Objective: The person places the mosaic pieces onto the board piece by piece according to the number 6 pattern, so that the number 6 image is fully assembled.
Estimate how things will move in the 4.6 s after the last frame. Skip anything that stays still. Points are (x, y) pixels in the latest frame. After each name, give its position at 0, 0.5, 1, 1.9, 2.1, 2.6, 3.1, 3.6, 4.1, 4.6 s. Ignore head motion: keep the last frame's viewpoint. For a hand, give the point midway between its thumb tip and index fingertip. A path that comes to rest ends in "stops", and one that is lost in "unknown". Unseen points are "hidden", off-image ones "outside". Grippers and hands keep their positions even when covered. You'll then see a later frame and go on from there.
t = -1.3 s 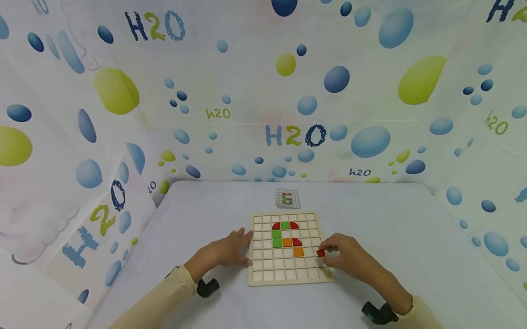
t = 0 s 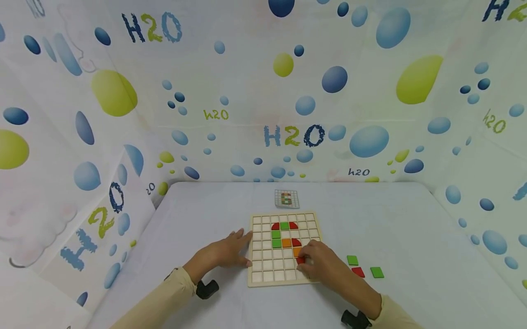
right hand: (291, 265) (290, 265) (288, 265) (310, 252) (328, 247) (364, 252) (368, 265) (366, 272) stops

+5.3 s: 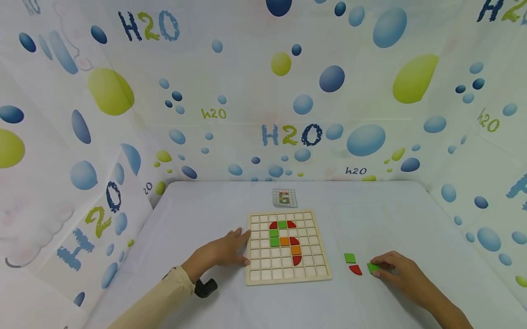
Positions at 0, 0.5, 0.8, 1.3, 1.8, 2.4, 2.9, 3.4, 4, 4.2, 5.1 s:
green square mosaic piece: (374, 268) (363, 254) (348, 248) (319, 245) (298, 254) (289, 259) stops
right hand: (366, 269) (356, 255) (341, 249) (311, 247) (290, 257) (281, 264) (278, 264) (278, 264) (277, 265) (286, 261) (350, 255)

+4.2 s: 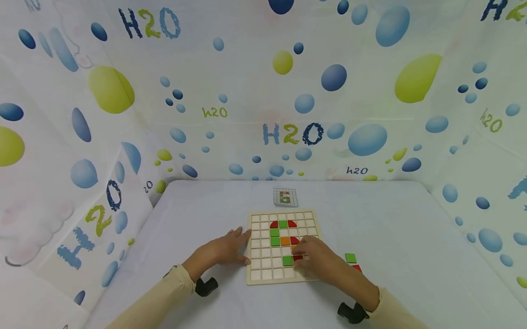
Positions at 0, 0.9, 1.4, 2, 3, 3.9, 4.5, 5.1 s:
red quarter-circle mosaic piece: (357, 268) (357, 268) (356, 270) (356, 269) (356, 268) (337, 252) (304, 246) (281, 254)
right hand: (287, 261) (350, 255) (350, 269) (349, 270) (349, 271) (331, 255) (297, 249) (274, 256)

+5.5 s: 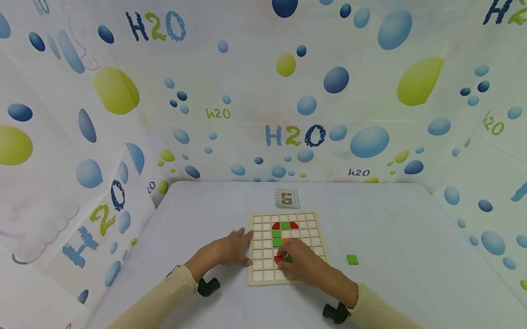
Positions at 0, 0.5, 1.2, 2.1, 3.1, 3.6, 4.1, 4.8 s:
green square mosaic piece: (352, 260) (352, 260) (352, 260) (352, 260) (352, 260) (353, 258) (353, 258) (344, 252)
right hand: (271, 263) (271, 265) (270, 265) (289, 250) (345, 250) (346, 259) (345, 260) (338, 253)

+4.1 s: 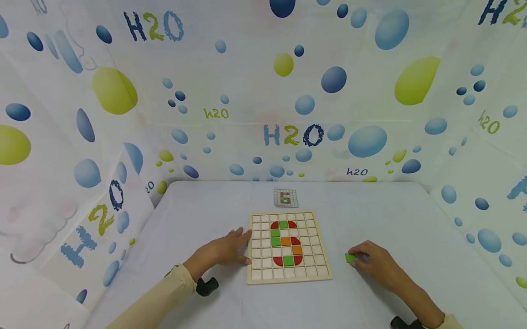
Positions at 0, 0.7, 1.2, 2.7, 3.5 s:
green square mosaic piece: (350, 258) (342, 251) (315, 244) (280, 251) (277, 252)
right hand: (343, 260) (335, 252) (309, 246) (271, 253) (268, 253)

